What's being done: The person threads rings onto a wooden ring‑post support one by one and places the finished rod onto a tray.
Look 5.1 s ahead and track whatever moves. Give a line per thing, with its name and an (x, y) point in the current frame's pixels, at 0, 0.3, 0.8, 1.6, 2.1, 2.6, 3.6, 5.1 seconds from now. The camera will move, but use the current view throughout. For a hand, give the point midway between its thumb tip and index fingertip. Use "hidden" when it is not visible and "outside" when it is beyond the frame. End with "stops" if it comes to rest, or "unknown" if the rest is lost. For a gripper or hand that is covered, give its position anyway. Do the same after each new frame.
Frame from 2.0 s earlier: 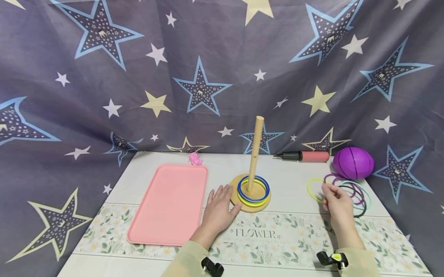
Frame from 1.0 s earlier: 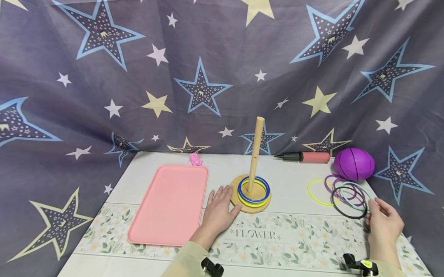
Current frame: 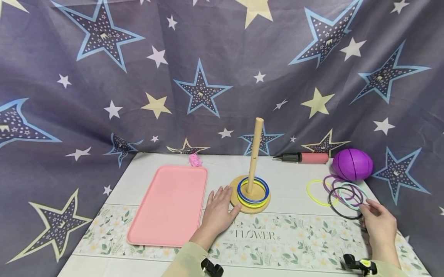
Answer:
black ring: (346, 203) (344, 204) (344, 206) (341, 195) (334, 181) (320, 168) (289, 137) (259, 142)
right hand: (360, 201) (356, 202) (355, 201) (351, 192) (343, 176) (330, 162) (300, 130) (268, 136)

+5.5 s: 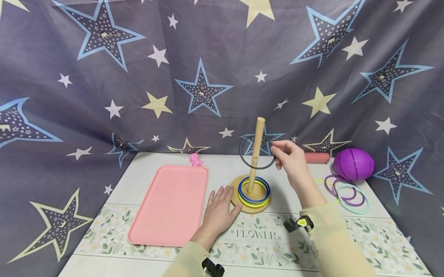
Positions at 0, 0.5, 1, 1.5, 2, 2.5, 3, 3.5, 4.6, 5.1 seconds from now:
black ring: (258, 152) (256, 164) (255, 175) (255, 182) (254, 186) stops
right hand: (266, 146) (264, 158) (263, 169) (262, 176) (262, 180) (262, 182) (262, 181) (275, 181) (325, 186) (346, 191)

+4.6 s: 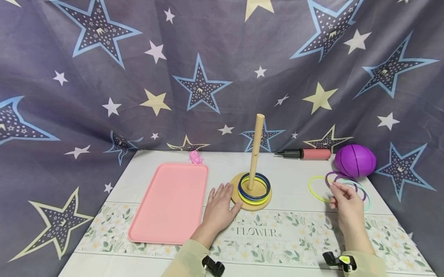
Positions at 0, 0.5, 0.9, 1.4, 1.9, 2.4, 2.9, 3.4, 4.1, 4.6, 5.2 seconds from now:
mint green ring: (355, 195) (355, 195) (355, 195) (354, 195) (351, 197) (348, 199) (348, 204) (345, 203) (344, 193) (332, 177) (313, 158)
right hand: (325, 183) (347, 189) (363, 193) (364, 195) (363, 194) (357, 197) (356, 197) (356, 196) (350, 188) (339, 171) (321, 149)

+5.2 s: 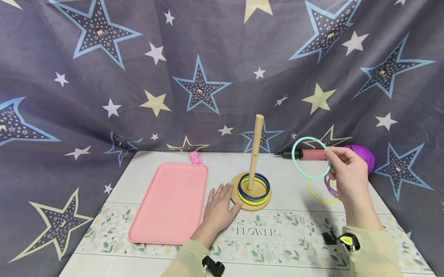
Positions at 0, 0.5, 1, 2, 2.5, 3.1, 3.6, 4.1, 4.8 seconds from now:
mint green ring: (312, 158) (296, 144) (281, 133) (261, 132) (259, 139) (259, 151) (259, 164) (257, 174) (254, 184)
right hand: (320, 149) (304, 134) (290, 123) (273, 123) (269, 132) (268, 144) (266, 156) (263, 166) (260, 174)

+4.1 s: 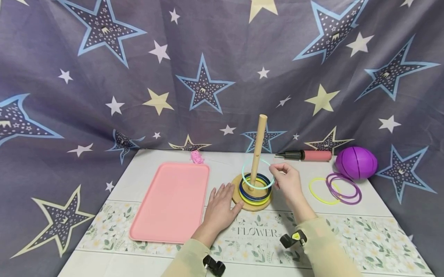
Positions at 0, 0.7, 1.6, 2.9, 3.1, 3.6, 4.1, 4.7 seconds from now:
mint green ring: (259, 174) (256, 184) stops
purple ring: (345, 190) (345, 190) (345, 190) (345, 190) (346, 190) (342, 189) (337, 189) (336, 189)
purple ring: (341, 185) (341, 185) (341, 185) (341, 185) (340, 185) (335, 187) stops
right hand: (265, 166) (262, 174) (263, 176) (322, 181) (326, 184) (323, 188) (340, 190) (344, 194)

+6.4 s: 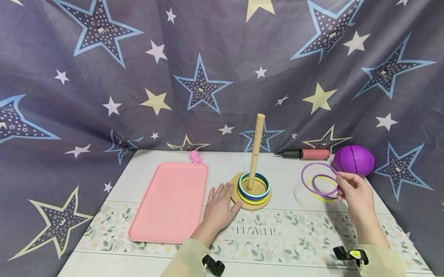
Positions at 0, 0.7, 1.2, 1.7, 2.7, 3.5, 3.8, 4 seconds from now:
purple ring: (320, 178) (311, 156) (301, 140) (287, 132) (267, 131) (264, 146) (264, 153) (263, 158)
right hand: (330, 174) (321, 151) (312, 135) (300, 125) (279, 126) (274, 141) (273, 148) (271, 154)

